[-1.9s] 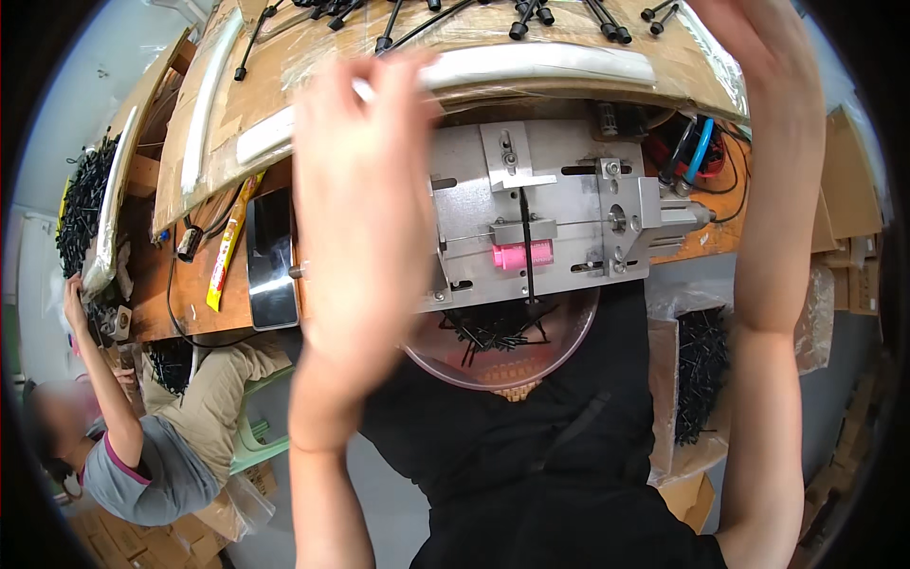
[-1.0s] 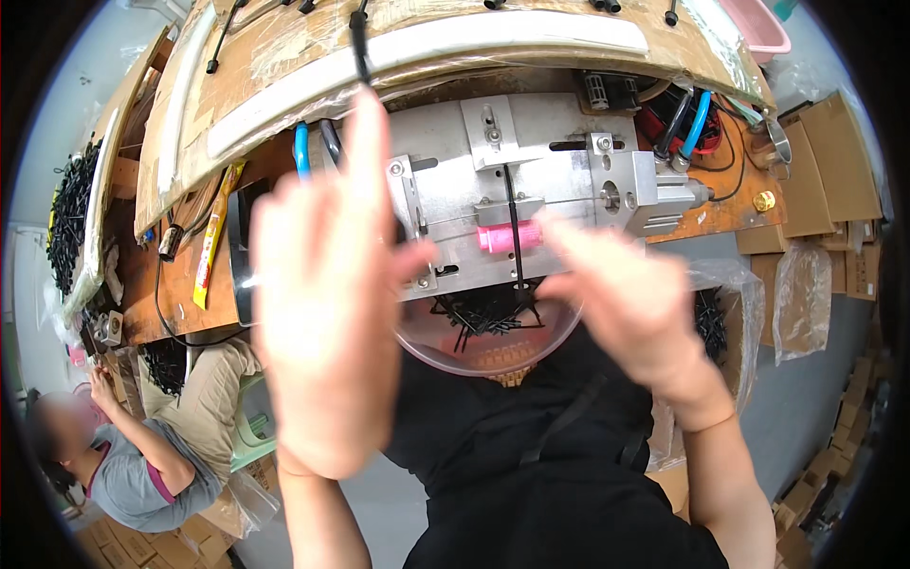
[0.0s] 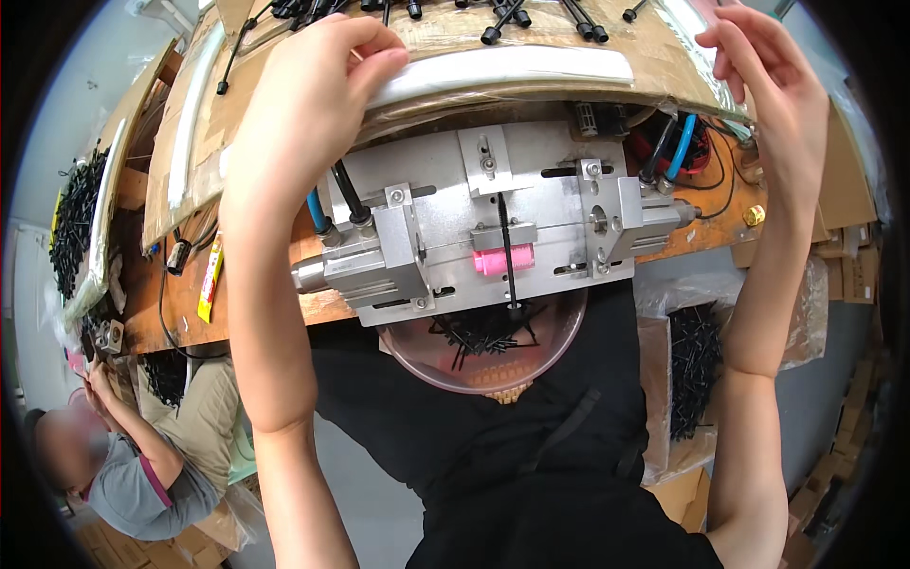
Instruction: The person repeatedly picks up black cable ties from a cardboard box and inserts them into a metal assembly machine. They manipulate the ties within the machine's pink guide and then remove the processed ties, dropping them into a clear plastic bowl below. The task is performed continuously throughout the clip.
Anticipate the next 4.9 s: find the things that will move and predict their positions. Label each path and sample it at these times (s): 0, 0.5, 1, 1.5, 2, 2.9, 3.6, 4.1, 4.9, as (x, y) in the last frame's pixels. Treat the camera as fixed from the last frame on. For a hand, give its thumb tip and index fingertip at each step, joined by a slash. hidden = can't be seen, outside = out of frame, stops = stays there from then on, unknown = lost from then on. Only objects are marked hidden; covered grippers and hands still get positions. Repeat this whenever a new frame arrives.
black cable tie: (385, 14) (508, 230) (510, 252) hidden hidden hidden hidden hidden hidden
black cable tie: hidden (739, 121) (536, 264) (506, 249) hidden hidden hidden hidden hidden
black cable tie: hidden hidden hidden (429, 94) (510, 225) hidden hidden hidden hidden
black cable tie: hidden hidden hidden hidden hidden (476, 152) (500, 218) (518, 272) hidden
black cable tie: hidden hidden hidden hidden hidden hidden hidden (455, 159) (513, 269)
left hand: (389, 52)/(386, 42) (510, 323)/(515, 254) (510, 82)/(522, 32) (464, 246)/(466, 146) (510, 315)/(520, 249) (466, 285)/(497, 203) (515, 214)/(536, 142) (460, 267)/(488, 210) (508, 32)/(499, 8)
right hand: (724, 38)/(717, 23) (746, 187)/(745, 150) (540, 328)/(541, 271) (590, 178)/(594, 133) (677, 19)/(671, 13) (561, 245)/(560, 178) (597, 1)/outside outside (526, 327)/(532, 265)

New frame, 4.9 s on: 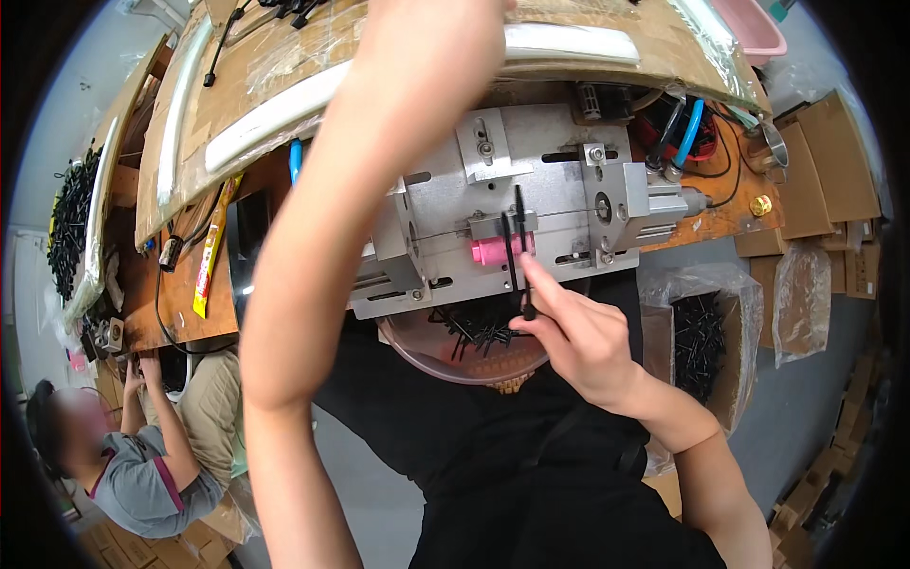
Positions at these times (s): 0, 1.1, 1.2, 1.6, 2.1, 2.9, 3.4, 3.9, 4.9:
black cable tie: hidden (678, 25) (578, 219) (506, 237) hidden hidden hidden hidden hidden
black cable tie: hidden hidden hidden hidden hidden hidden (500, 227) (507, 200) hidden
left hand: (497, 11)/outside (508, 309)/(524, 237) (502, 243)/(531, 164) outside (495, 326)/(510, 254) (475, 6)/outside (497, 327)/(504, 253) (499, 280)/(510, 201) (454, 275)/(464, 194)
right hand: (524, 319)/(528, 255) (690, 96)/(680, 73) (604, 260)/(603, 209) (516, 310)/(507, 250) outside (514, 310)/(511, 253) (584, 284)/(595, 219) (627, 222)/(633, 167) unknown

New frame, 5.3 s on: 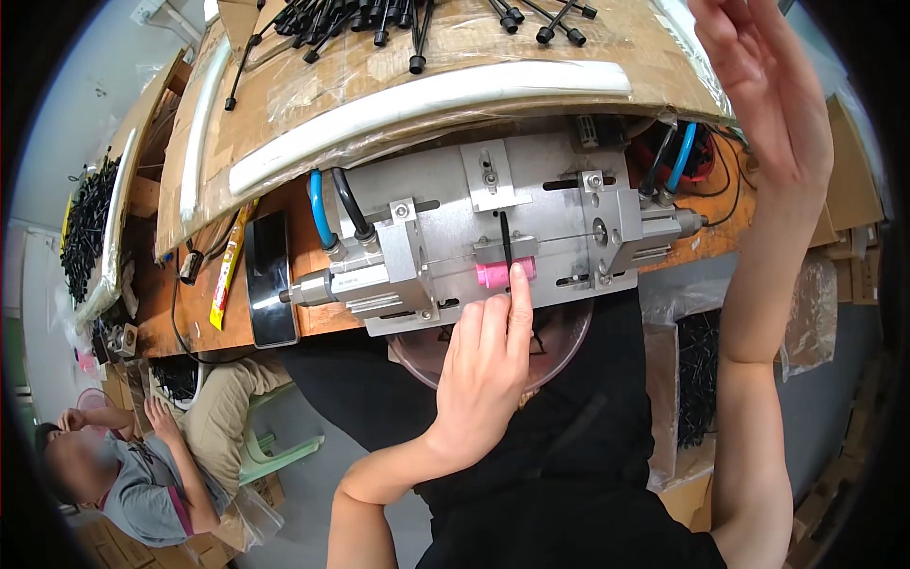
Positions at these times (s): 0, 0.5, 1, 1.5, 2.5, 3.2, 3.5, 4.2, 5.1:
black cable tie: (506, 242) (516, 263) hidden hidden hidden hidden hidden hidden hidden
black cable tie: hidden (544, 266) (506, 267) hidden hidden hidden hidden hidden hidden
black cable tie: hidden hidden (439, 132) (512, 239) hidden hidden hidden hidden hidden
black cable tie: hidden hidden hidden (658, 10) (500, 270) hidden hidden hidden hidden
black cable tie: hidden hidden hidden hidden (395, 62) (508, 243) (497, 242) hidden hidden
black cable tie: hidden hidden hidden hidden hidden hidden (637, 162) (505, 268) hidden
black cable tie: hidden hidden hidden hidden hidden hidden hidden (370, 85) (509, 252)
left hand: (502, 330)/(514, 266) (458, 111)/(448, 56) (458, 277)/(461, 181) (510, 330)/(513, 264) (366, 87)/(375, 66) (514, 337)/(513, 269) (514, 331)/(510, 254) (367, 99)/(370, 61) (498, 343)/(507, 276)

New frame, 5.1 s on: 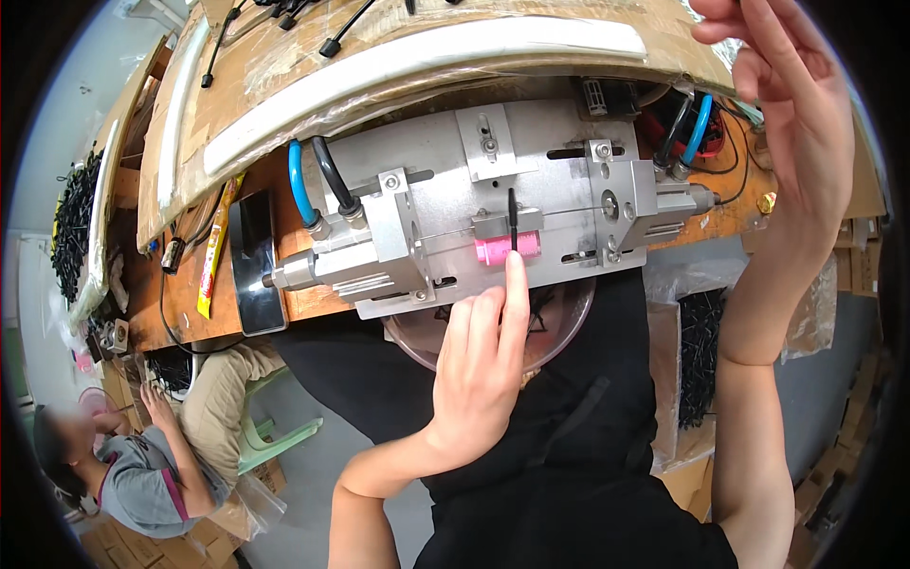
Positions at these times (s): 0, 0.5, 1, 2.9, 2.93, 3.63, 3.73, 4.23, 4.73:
black cable tie: hidden (592, 225) (527, 230) hidden hidden hidden hidden hidden hidden
black cable tie: (353, 23) (353, 23) (381, 54) hidden hidden hidden hidden hidden hidden
black cable tie: hidden hidden hidden hidden hidden hidden outside (494, 225) (498, 202)
left hand: (500, 323)/(511, 252) (460, 191)/(471, 124) (369, 133)/(378, 48) (514, 315)/(520, 248) (513, 318)/(518, 251) (445, 9)/outside outside (488, 335)/(503, 262) (489, 299)/(512, 220)
right hand: (756, 3)/outside (593, 294)/(604, 235) (527, 299)/(526, 225) (641, 255)/(638, 198) (641, 256)/(639, 197) outside outside outside (604, 292)/(626, 238)

